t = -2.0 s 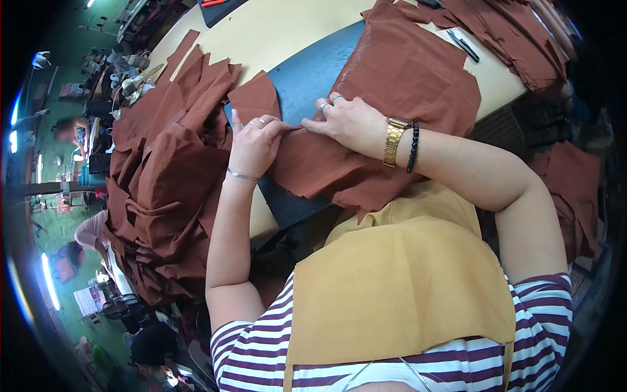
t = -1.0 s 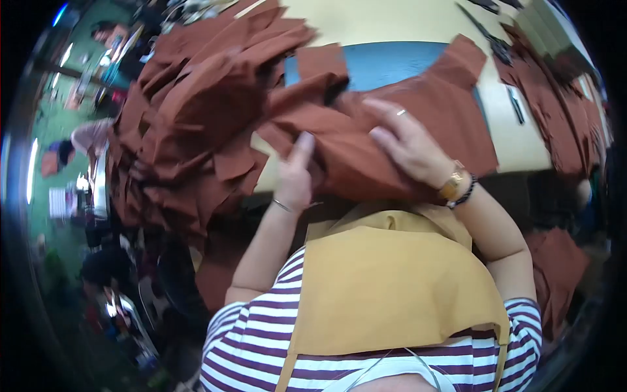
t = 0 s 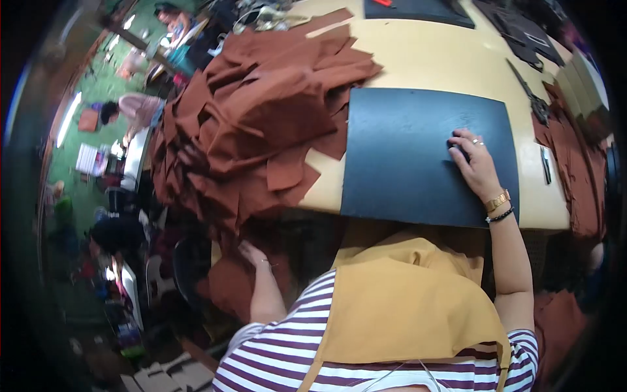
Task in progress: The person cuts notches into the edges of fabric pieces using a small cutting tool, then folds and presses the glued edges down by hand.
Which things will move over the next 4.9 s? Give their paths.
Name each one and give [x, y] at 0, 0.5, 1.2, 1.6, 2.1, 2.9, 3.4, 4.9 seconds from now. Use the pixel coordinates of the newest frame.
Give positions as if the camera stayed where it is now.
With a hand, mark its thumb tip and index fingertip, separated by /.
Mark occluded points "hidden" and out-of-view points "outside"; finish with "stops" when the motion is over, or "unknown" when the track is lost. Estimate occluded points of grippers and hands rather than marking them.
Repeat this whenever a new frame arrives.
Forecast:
rust-brown fabric panel: [274, 108] [292, 102] [437, 128] [458, 132] [505, 139] [455, 104] [469, 84] [465, 101]
small black thread snips: [546, 166] [546, 166] [546, 166] [546, 166] [546, 166] [546, 166] hidden [451, 151]
left hand: [242, 238]/[237, 238] [284, 93]/[280, 86] [448, 219]/[463, 195] [380, 167]/[375, 143] [452, 158]/[457, 130] [399, 154]/[390, 131] [393, 82]/[391, 82] [413, 136]/[411, 115]
right hand: [453, 150]/[454, 142] [455, 149]/[455, 142] [475, 157]/[467, 146] [508, 152]/[506, 140] [495, 137]/[510, 121] [522, 123]/[530, 114] [545, 124]/[545, 116] [452, 139]/[435, 148]

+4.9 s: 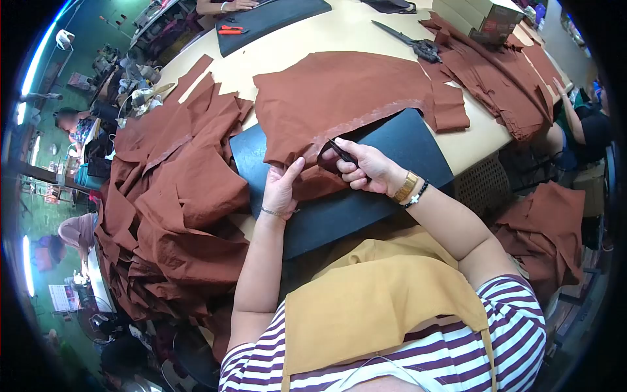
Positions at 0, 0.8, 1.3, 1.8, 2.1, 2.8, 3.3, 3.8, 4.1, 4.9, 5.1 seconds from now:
rust-brown fabric panel: [338, 93] [331, 93] [334, 93] [346, 106] [303, 116] [294, 110] [291, 112] [292, 110] [292, 111] [312, 137] [322, 135]
small black thread snips: [342, 153] [339, 154] [343, 159] [459, 104] [502, 110] [380, 123] [380, 122] [376, 121] [376, 121] [465, 112] [465, 112]
left hand: [300, 160]/[291, 138] [300, 158]/[292, 139] [304, 165]/[296, 147] [349, 137]/[342, 106] [302, 164]/[280, 133] [343, 124]/[342, 122] [342, 124]/[341, 123] [343, 124]/[342, 123] [344, 124]/[342, 122] [320, 107]/[280, 86] [314, 146]/[285, 112]
right hand: [339, 140]/[326, 158] [337, 142]/[331, 161] [339, 146]/[331, 166] [448, 107]/[457, 104] [487, 102]/[494, 105] [376, 111]/[367, 123] [378, 110]/[368, 122] [375, 108]/[365, 120] [375, 110]/[366, 122] [379, 143]/[384, 112] [400, 141]/[397, 117]

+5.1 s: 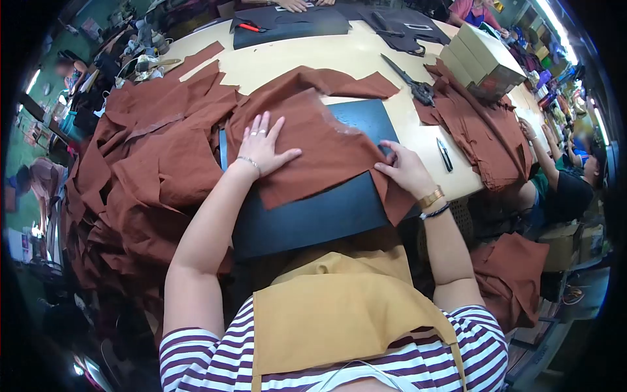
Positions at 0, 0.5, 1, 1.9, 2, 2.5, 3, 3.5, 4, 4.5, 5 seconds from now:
rust-brown fabric panel: [309, 147] [313, 195] [316, 205] [318, 199] [317, 199] [312, 202] [304, 201] [324, 190] [326, 180] [355, 195] [354, 188]
left hand: [298, 156]/[279, 117] [315, 190]/[305, 146] [342, 173]/[332, 150] [315, 155]/[325, 154] [311, 156]/[325, 155] [301, 153]/[312, 152] [292, 151]/[303, 151] [266, 187]/[255, 165] [294, 201]/[285, 165] [322, 184]/[312, 165] [319, 158]/[320, 152]
right hand: [379, 168]/[382, 146] [416, 147]/[415, 141] [428, 91]/[423, 84] [362, 157]/[352, 155] [361, 159]/[350, 154] [349, 170]/[339, 154] [333, 166]/[319, 150] [388, 162]/[392, 153] [343, 159]/[358, 131] [356, 147]/[358, 124] [350, 140]/[346, 124]

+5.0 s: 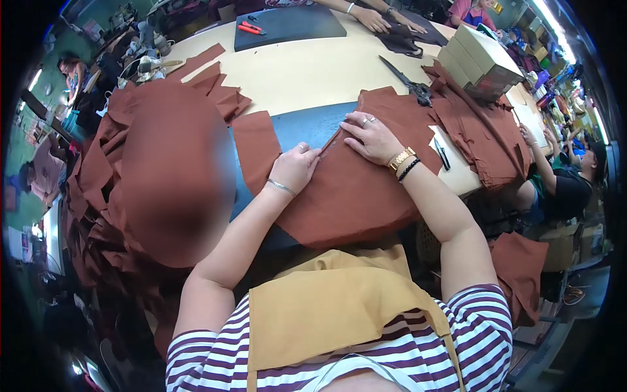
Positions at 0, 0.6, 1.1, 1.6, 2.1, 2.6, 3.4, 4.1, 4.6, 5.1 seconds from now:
rust-brown fabric panel: [353, 186] [347, 192] [343, 197] [333, 202] [331, 205] [331, 208] [326, 208] [325, 201] [321, 208] [107, 314]
left hand: [318, 157]/[319, 152] [304, 168]/[310, 160] [294, 170]/[300, 164] [284, 174]/[293, 171] [277, 175]/[287, 171] [276, 175]/[285, 170] [268, 174]/[271, 172] [272, 221]/[256, 200] [283, 208]/[278, 205] [74, 363]/[70, 350]
right hand: [348, 140]/[344, 124] [339, 158]/[331, 137] [327, 175]/[320, 151] [317, 180]/[310, 161] [319, 179]/[304, 162] [318, 182]/[299, 166] [317, 181]/[294, 165] [325, 178]/[322, 157] [301, 196]/[301, 168] [327, 156]/[324, 141]

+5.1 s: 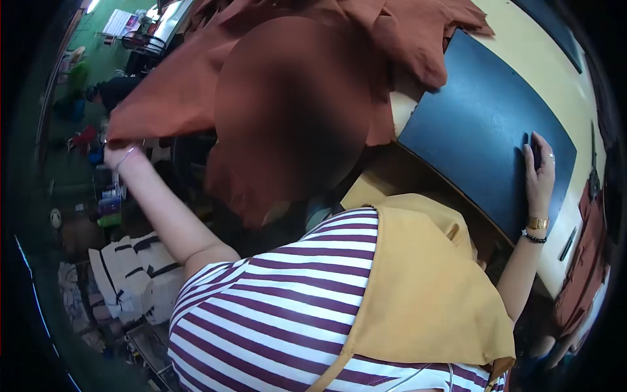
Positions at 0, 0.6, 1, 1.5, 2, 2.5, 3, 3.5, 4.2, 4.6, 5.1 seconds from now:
rust-brown fabric panel: [186, 98] [226, 153] [233, 159] [234, 141] stops
rust-brown fabric panel: [375, 26] [375, 26] [375, 26] [373, 32] [461, 29] [524, 173] [546, 201] [541, 193] [523, 128] [558, 126] [552, 104]
small black thread snips: [567, 244] [567, 244] [567, 244] [567, 244] [567, 244] [567, 244] [577, 245] [532, 190] [554, 183] [568, 175] [528, 131]
left hand: [102, 132]/[109, 117] [259, 116]/[248, 114] [233, 116]/[228, 116] [365, 1]/outside [543, 39]/[544, 28] [478, 152]/[493, 119] [502, 200]/[508, 168] [540, 89]/[542, 88] [494, 145]/[503, 111] [509, 123]/[520, 87] [484, 119]/[468, 84]
right hand: [529, 147]/[534, 133] [528, 150]/[534, 140] [528, 151]/[534, 142] [529, 153]/[534, 144] [519, 133]/[543, 103] [579, 192]/[587, 194] [575, 255]/[581, 248] [527, 193]/[545, 188] [549, 190]/[560, 181] [569, 177]/[572, 167] [530, 140]/[534, 129]

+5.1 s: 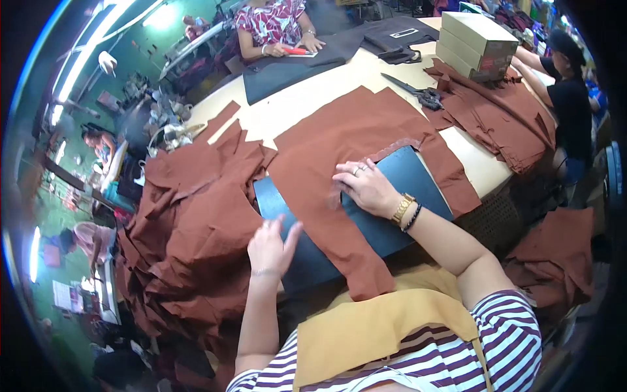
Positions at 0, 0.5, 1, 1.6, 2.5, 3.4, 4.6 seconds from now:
rust-brown fabric panel: [338, 137] [330, 145] [331, 144] [330, 143] [339, 132] [324, 146] [321, 147]
small black thread snips: [340, 183] [345, 207] [350, 199] [351, 191] [378, 206] [402, 162] [395, 151]
left hand: [304, 229]/[281, 220] [303, 187]/[311, 184] [314, 198]/[314, 187] [314, 199]/[311, 190] [321, 173]/[315, 150] [350, 167]/[348, 166] [349, 165]/[348, 165]
right hand: [345, 188]/[340, 178] [349, 212]/[342, 201] [347, 186]/[340, 203] [350, 180]/[341, 193] [373, 191]/[362, 204] [399, 150]/[389, 160] [393, 140]/[385, 150]

